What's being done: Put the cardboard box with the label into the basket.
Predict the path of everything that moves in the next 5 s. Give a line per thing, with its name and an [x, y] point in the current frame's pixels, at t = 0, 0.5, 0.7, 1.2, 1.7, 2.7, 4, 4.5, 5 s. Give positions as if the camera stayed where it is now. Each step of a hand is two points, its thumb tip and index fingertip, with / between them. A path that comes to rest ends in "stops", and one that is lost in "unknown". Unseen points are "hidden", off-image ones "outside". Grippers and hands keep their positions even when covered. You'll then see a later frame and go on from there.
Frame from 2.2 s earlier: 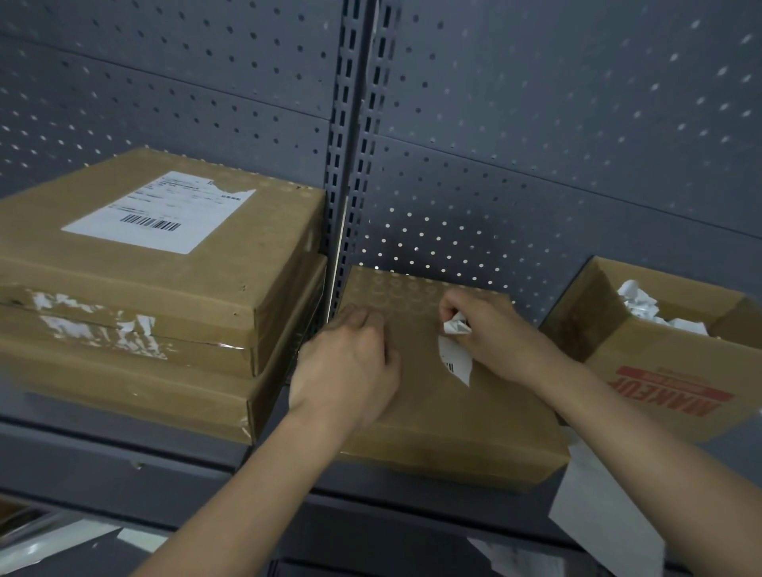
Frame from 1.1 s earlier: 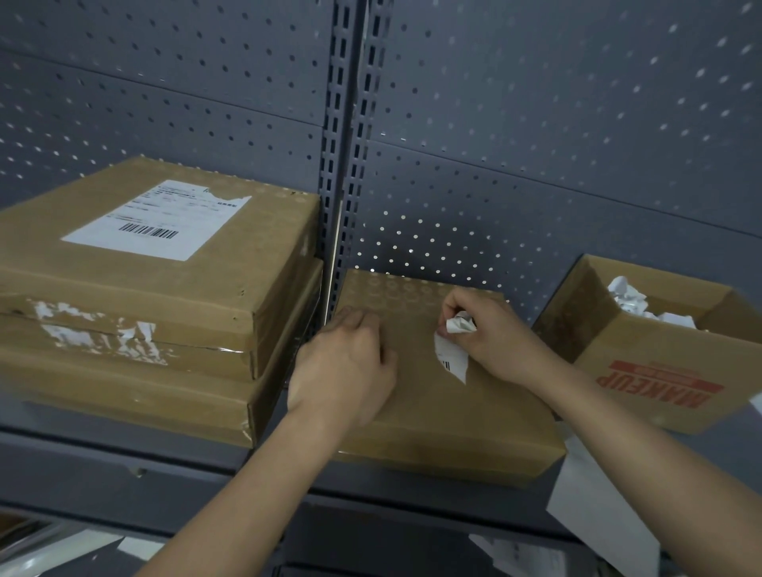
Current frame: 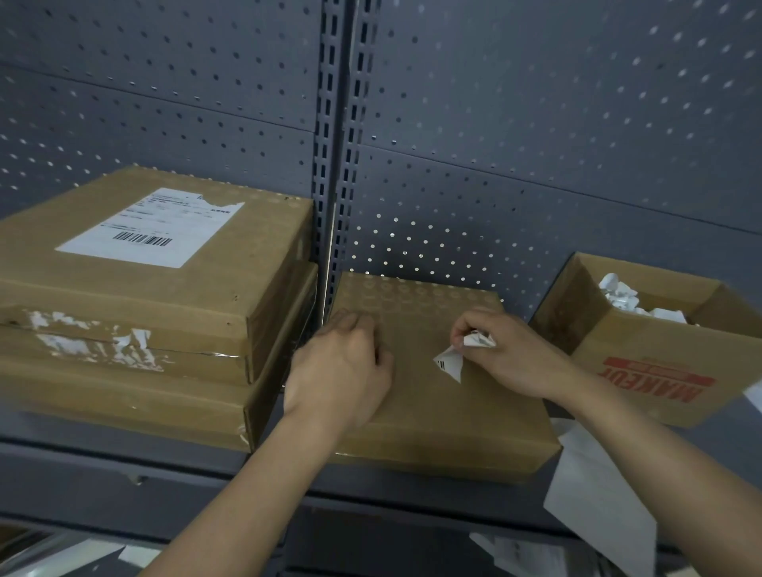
crumpled white label scrap: [462, 351] [451, 343] [462, 348] [500, 322] [541, 326] [701, 314] hidden hidden hidden
new white shipping label: hidden hidden hidden hidden hidden [602, 494] [686, 509] [683, 487] [684, 484]
translucent label backing sheet: [599, 500] [599, 500] [599, 500] [599, 500] [599, 500] [598, 496] [683, 512] [685, 491] [685, 488]
left hand: [382, 337]/[376, 321] [381, 337]/[374, 320] [382, 337]/[375, 322] [386, 336]/[378, 325] [390, 339]/[382, 312] [634, 418]/[594, 410] [689, 456]/[699, 424] [699, 437]/[695, 404] [702, 439]/[699, 403]
right hand: [452, 338]/[452, 348] [411, 364]/[448, 345] [429, 348]/[462, 349] [471, 315]/[485, 321] [550, 323]/[532, 298] [691, 302]/[699, 306] [704, 306]/[703, 310] [710, 310]/[694, 312] [737, 295]/[739, 318]

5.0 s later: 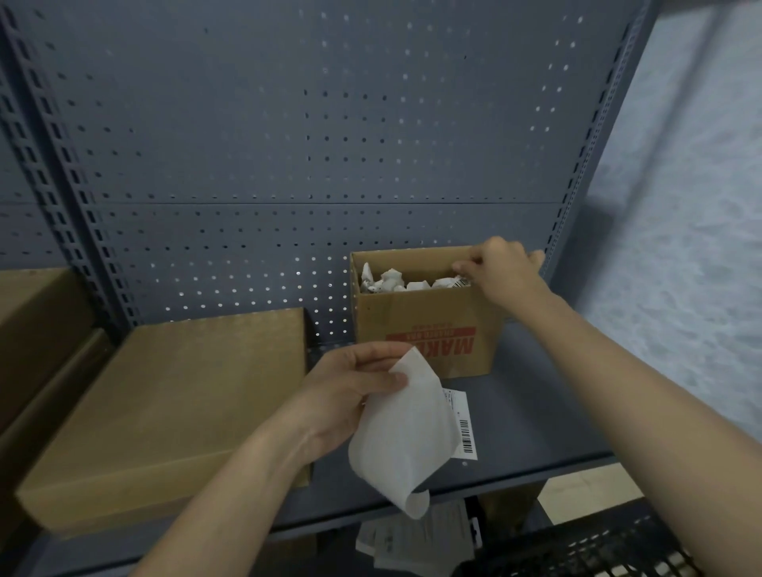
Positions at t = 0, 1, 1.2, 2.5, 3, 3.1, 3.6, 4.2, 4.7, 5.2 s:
new white shipping label: [405, 428] [417, 431] [429, 422] [466, 371] [494, 353] [498, 356] [522, 348] [550, 292] [389, 306] [162, 318]
translucent label backing sheet: [402, 431] [415, 434] [427, 425] [460, 394] [446, 426] [437, 432] [427, 443] [423, 478] [361, 479] [361, 479]
left hand: [408, 384]/[414, 354] [423, 384]/[431, 358] [433, 378]/[442, 350] [444, 373]/[470, 332] [415, 412]/[433, 376] [407, 417]/[424, 384] [412, 432]/[397, 456] [415, 457]/[387, 481] [342, 394]/[350, 414] [154, 342]/[187, 339]
right hand: [461, 256]/[470, 274] [519, 266]/[503, 252] [519, 262]/[511, 251] [504, 313]/[498, 325] [530, 313]/[532, 332] [532, 310]/[535, 330] [558, 291]/[568, 311] [578, 231]/[569, 248] [390, 234]/[380, 250] [144, 369]/[131, 368]

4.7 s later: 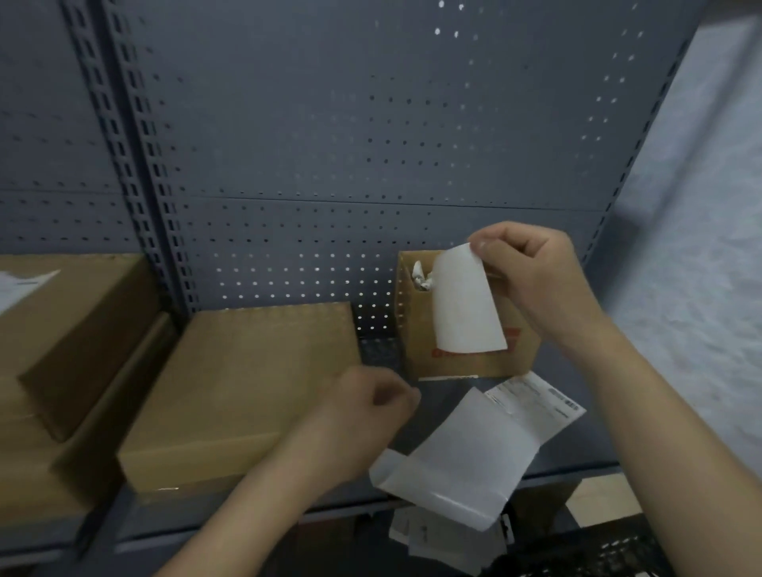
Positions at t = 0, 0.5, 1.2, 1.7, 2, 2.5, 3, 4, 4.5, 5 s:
new white shipping label: [466, 302] [257, 304] [253, 337] [260, 333] [262, 337] [263, 340] [265, 347] [275, 360] [280, 362] [282, 363]
left hand: [416, 382]/[422, 401] [246, 326]/[271, 324] [223, 340]/[243, 339] [234, 352]/[247, 348] [233, 364]/[241, 341] [243, 378]/[249, 318] [247, 387]/[239, 306] [252, 350]/[240, 316] [257, 327]/[251, 308] [253, 326]/[250, 312]
right hand: [471, 236]/[461, 250] [249, 348]/[236, 347] [289, 333]/[287, 338] [297, 329]/[294, 334] [292, 333]/[295, 337] [290, 363]/[300, 342] [285, 365]/[298, 348] [284, 336]/[305, 320] [278, 319]/[315, 320] [302, 307]/[316, 320]

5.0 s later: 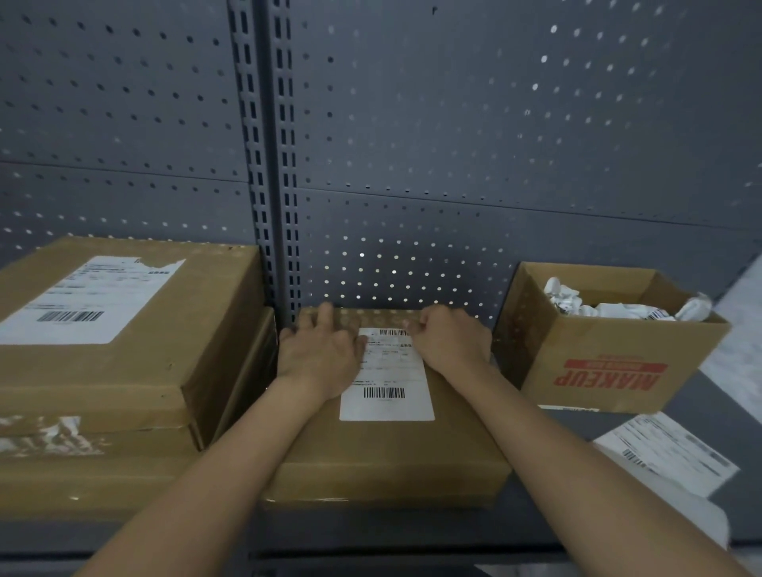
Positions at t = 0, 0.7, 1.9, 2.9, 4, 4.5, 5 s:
small cardboard box: [386, 404] [386, 404] [386, 404] [423, 416] outside outside outside
new white shipping label: [387, 375] [389, 377] [380, 378] [426, 388] outside outside outside
left hand: [363, 333]/[354, 316] [375, 357]/[370, 325] [371, 350]/[362, 315] [360, 376]/[350, 379] [485, 509]/[494, 467] outside outside
right hand: [410, 315]/[422, 330] [392, 352]/[392, 327] [383, 353]/[382, 324] [476, 382]/[495, 364] outside outside outside

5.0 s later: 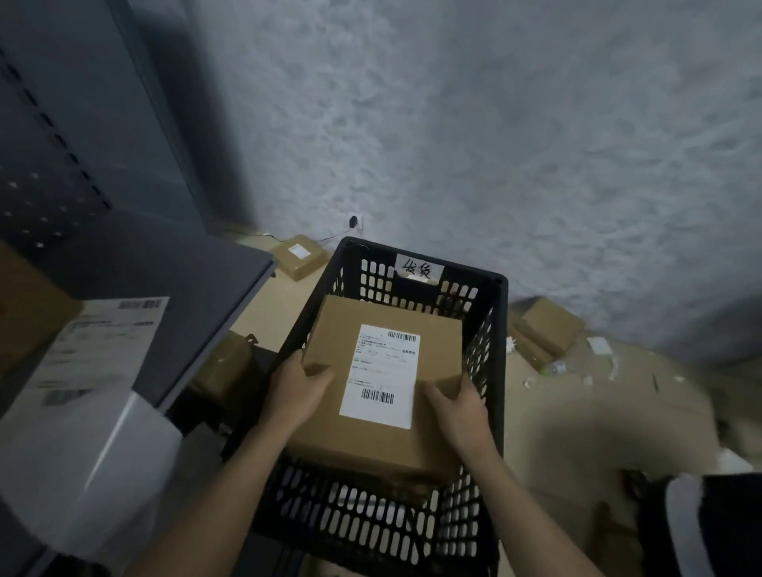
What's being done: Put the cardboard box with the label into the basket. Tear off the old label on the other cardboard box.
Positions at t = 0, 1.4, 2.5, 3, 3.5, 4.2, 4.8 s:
small cardboard box: [379, 387] [352, 436] hidden hidden hidden hidden hidden
left hand: [333, 365]/[326, 353] [230, 471]/[229, 446] unknown
right hand: [426, 378]/[445, 373] [268, 423]/[259, 401] unknown

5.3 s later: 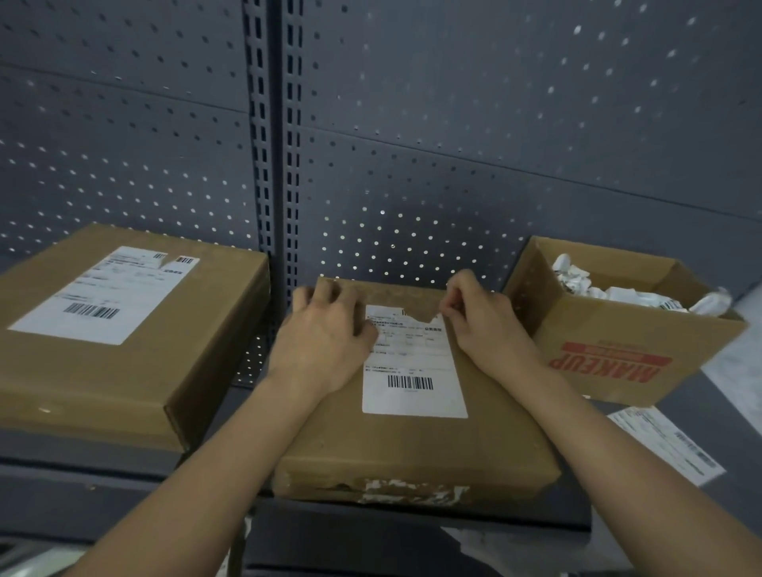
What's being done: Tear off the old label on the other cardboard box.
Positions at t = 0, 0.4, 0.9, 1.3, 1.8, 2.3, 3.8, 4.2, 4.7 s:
left hand: [370, 319]/[357, 294] [368, 320]/[357, 296] [367, 319]/[356, 299] [368, 319]/[355, 302] [372, 318]/[357, 302] [387, 324]/[359, 296] stops
right hand: [448, 306]/[450, 304] [452, 312]/[449, 310] [443, 303]/[446, 296] [446, 306]/[439, 311] [430, 318]/[426, 302] [440, 307]/[438, 315] [442, 308]/[435, 313] [427, 352]/[428, 306] [449, 346]/[458, 357]

